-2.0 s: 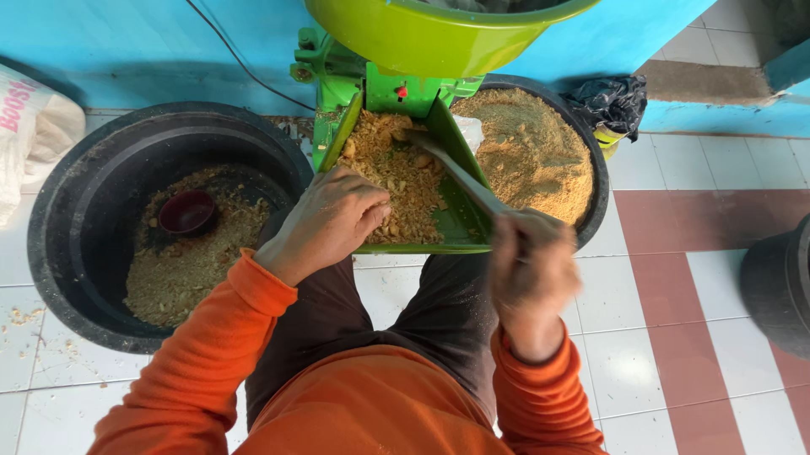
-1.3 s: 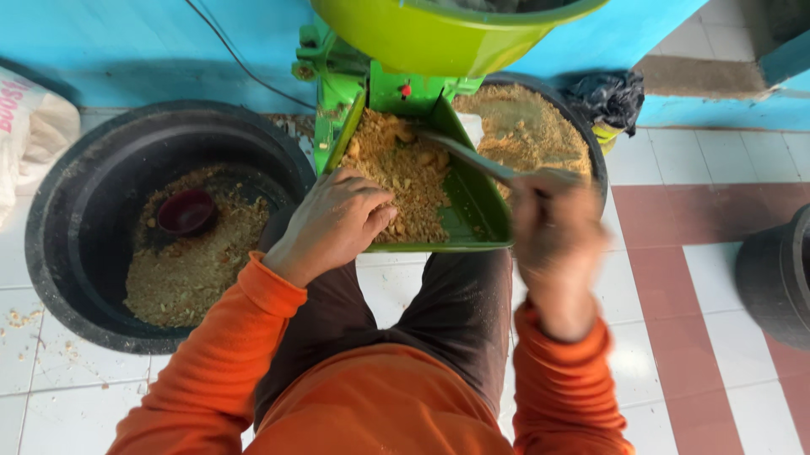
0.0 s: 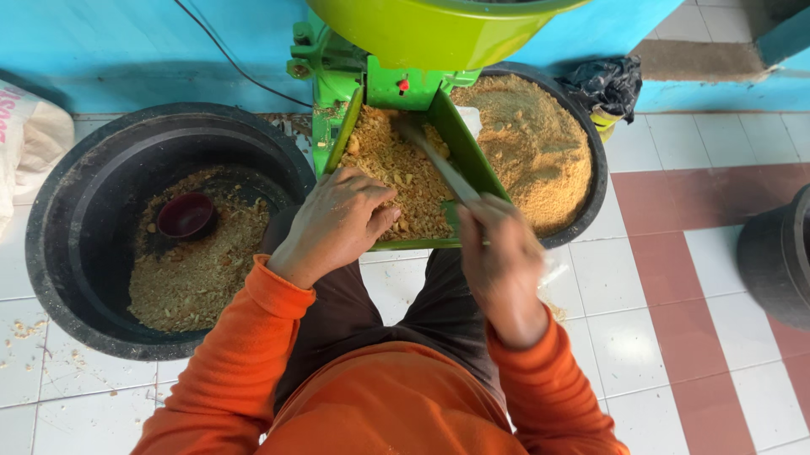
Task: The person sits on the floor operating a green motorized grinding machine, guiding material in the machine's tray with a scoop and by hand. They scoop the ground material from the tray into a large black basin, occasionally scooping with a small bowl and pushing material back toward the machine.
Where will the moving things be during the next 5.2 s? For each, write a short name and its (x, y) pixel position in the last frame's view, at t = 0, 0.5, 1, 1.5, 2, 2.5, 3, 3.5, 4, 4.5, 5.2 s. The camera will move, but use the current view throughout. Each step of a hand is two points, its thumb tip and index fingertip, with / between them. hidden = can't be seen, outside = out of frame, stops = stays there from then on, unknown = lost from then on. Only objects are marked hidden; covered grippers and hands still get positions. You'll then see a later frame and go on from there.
long wooden spatula: (449, 173) (444, 161) (476, 177) (442, 157) (537, 229) (465, 174) (448, 158) (599, 240) (494, 189) (471, 169) (470, 165)
left hand: (396, 213)/(391, 196) (392, 216)/(388, 197) (396, 216)/(390, 201) (395, 216)/(391, 201) (397, 217)/(391, 202) (396, 217)/(391, 204) (395, 218)/(388, 208) (403, 231)/(394, 223) (358, 194)/(357, 194) (360, 147)/(357, 150) (360, 134)/(356, 136)
right hand: (461, 209)/(478, 210) (454, 201)/(467, 202) (508, 213)/(525, 211) (449, 191)/(457, 186) (619, 279)/(637, 272) (492, 215)/(501, 214) (464, 189)/(468, 178) (722, 289)/(735, 284) (542, 239)/(550, 227) (510, 210)/(521, 202) (497, 203)/(506, 197)

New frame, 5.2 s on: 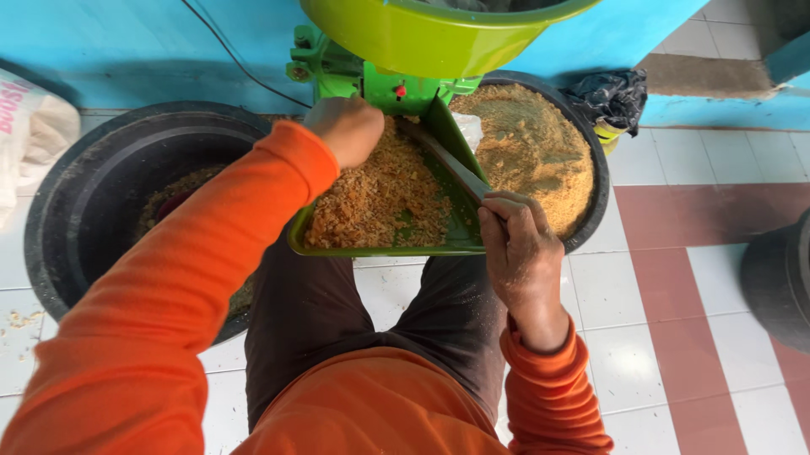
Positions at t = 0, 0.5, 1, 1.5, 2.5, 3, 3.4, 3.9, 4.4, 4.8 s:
long wooden spatula: (461, 173) (475, 193) (489, 211) (468, 182) (463, 176) (470, 181) (504, 224) (460, 176) (465, 159) (455, 139)
left hand: (357, 138)/(353, 140) (350, 147)/(345, 149) (394, 116)/(394, 118) (378, 229)/(390, 227) (323, 221)/(314, 227) (322, 222)/(310, 224) (386, 150)/(375, 156) (366, 205)/(365, 199) stops
right hand: (486, 212)/(495, 207) (509, 237)/(519, 232) (528, 260)/(541, 254) (498, 219)/(509, 213) (484, 208)/(492, 201) (504, 220)/(514, 217) (558, 260)/(576, 260) (486, 213)/(499, 208) (502, 180)/(533, 181) (487, 149)/(511, 149)

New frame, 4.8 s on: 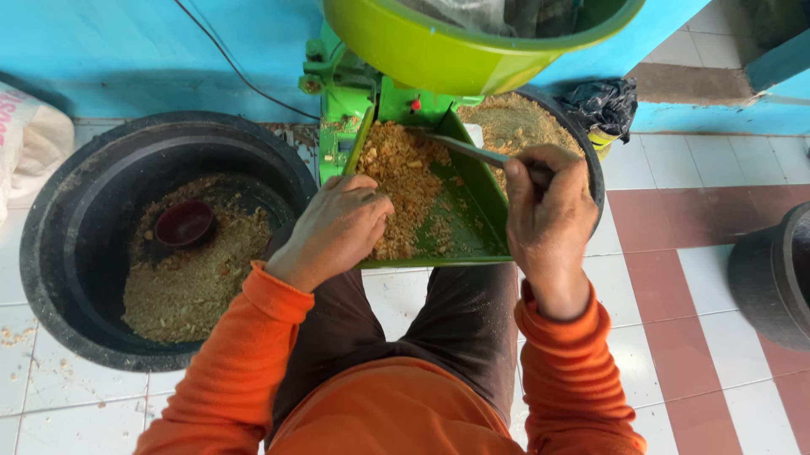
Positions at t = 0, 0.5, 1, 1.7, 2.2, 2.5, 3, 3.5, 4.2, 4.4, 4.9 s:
long wooden spatula: (481, 154) (465, 169) (462, 179) (478, 190) (488, 202) (493, 202) (478, 204) (461, 199) (471, 197) (471, 203) (573, 247)
right hand: (512, 164)/(537, 165) (489, 193)/(510, 186) (486, 216)/(507, 199) (504, 226)/(521, 212) (519, 236)/(531, 227) (532, 236)/(548, 230) (499, 242)/(521, 239) (478, 243)/(500, 239) (488, 233)/(506, 228) (487, 241)/(503, 236) (670, 303)/(682, 289)

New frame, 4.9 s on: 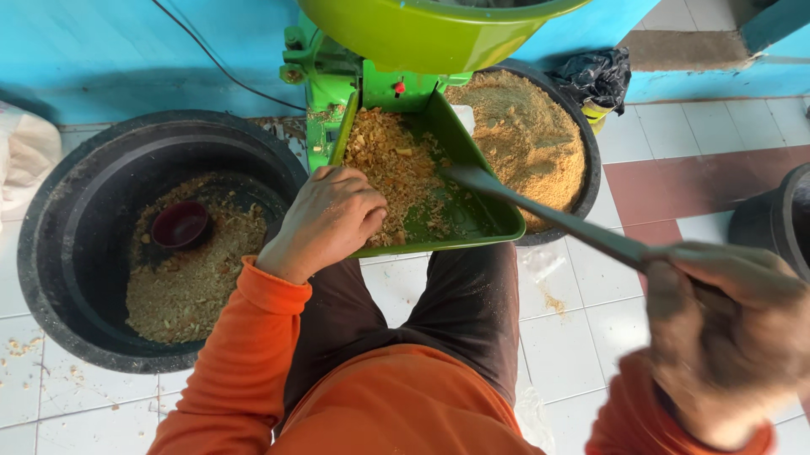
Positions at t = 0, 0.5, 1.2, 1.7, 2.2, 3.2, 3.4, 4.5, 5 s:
long wooden spatula: (563, 222) (457, 168) (505, 198) (478, 168) (499, 190) (451, 183) (433, 175) (479, 187) (467, 183)
left hand: (380, 213)/(377, 210) (380, 216)/(377, 209) (389, 143)/(386, 130) (368, 174)/(369, 171) (383, 151)/(380, 153) (376, 185)/(370, 184) (373, 186)/(369, 186) (396, 224)/(391, 201) (394, 227)/(388, 204)
right hand: (662, 273)/(673, 258) (481, 201)/(487, 198) (559, 238)/(576, 237) (507, 208)/(514, 201) (544, 231)/(556, 228) (484, 220)/(492, 213) (461, 222)/(470, 215) (523, 220)/(536, 221) (506, 223)/(517, 221)

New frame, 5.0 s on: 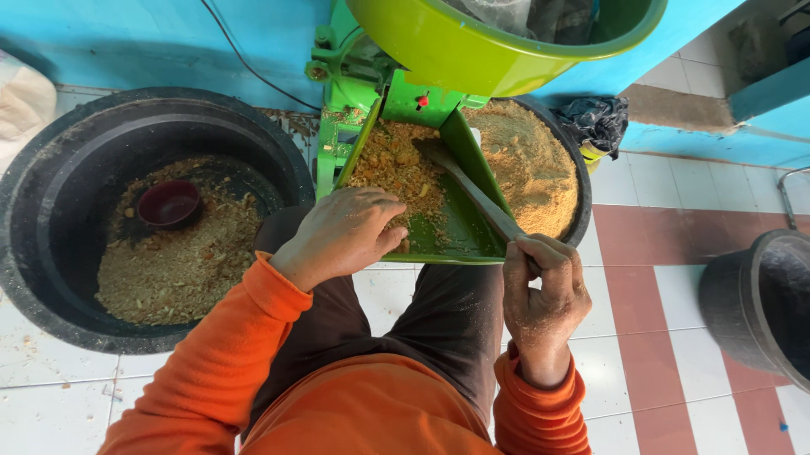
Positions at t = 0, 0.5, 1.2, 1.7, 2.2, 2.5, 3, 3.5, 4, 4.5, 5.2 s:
long wooden spatula: (481, 201) (485, 202) (475, 188) (534, 233) (457, 176) (538, 221) (520, 241) (457, 185) (496, 205) (490, 194) (431, 199)
left hand: (400, 234)/(397, 211) (403, 234)/(398, 206) (404, 233)/(400, 207) (400, 236)/(395, 232) (396, 235)/(387, 236) (392, 252)/(406, 247) (383, 167)/(380, 169) (368, 178)/(361, 185) (366, 151)/(366, 148) (338, 165)/(350, 162) (367, 224)/(359, 216)
right hand: (513, 245)/(525, 244) (516, 250)/(530, 250) (496, 228)/(509, 225) (588, 275)/(605, 276) (470, 221)/(476, 212) (609, 281)/(625, 268) (583, 287)/(597, 276) (477, 231)/(485, 222) (545, 254)/(556, 254) (541, 234)/(555, 236) (455, 242)/(467, 240)

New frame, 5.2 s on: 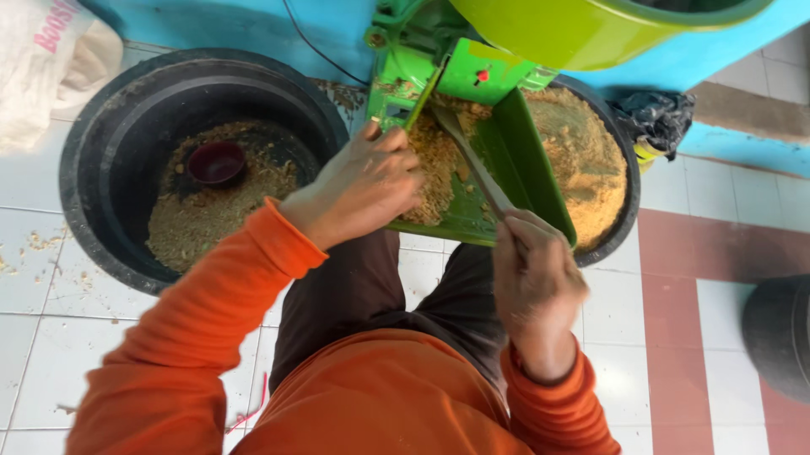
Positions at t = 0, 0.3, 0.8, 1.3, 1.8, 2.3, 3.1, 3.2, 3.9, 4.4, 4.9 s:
long wooden spatula: (483, 177) (531, 184) (543, 183) (530, 167) (501, 185) (540, 186) (563, 199) (603, 200) (518, 219) (490, 197) (492, 197)
left hand: (413, 197)/(406, 188) (406, 202)/(398, 199) (438, 125)/(433, 123) (405, 163)/(400, 164) (426, 113)/(424, 118) (420, 158)/(424, 145) (472, 154)/(501, 134) (536, 156)/(566, 135) (584, 173)/(589, 162) (579, 176)/(582, 166) (579, 175)/(582, 165)
right hand: (503, 223)/(516, 223) (562, 225)/(574, 220) (569, 227)/(580, 218) (553, 210)/(562, 201) (531, 238)/(539, 228) (546, 231)/(560, 227) (639, 262)/(643, 262) (704, 295)/(701, 301) (553, 239)/(548, 244) (506, 231)/(500, 226) (507, 237)/(501, 233)

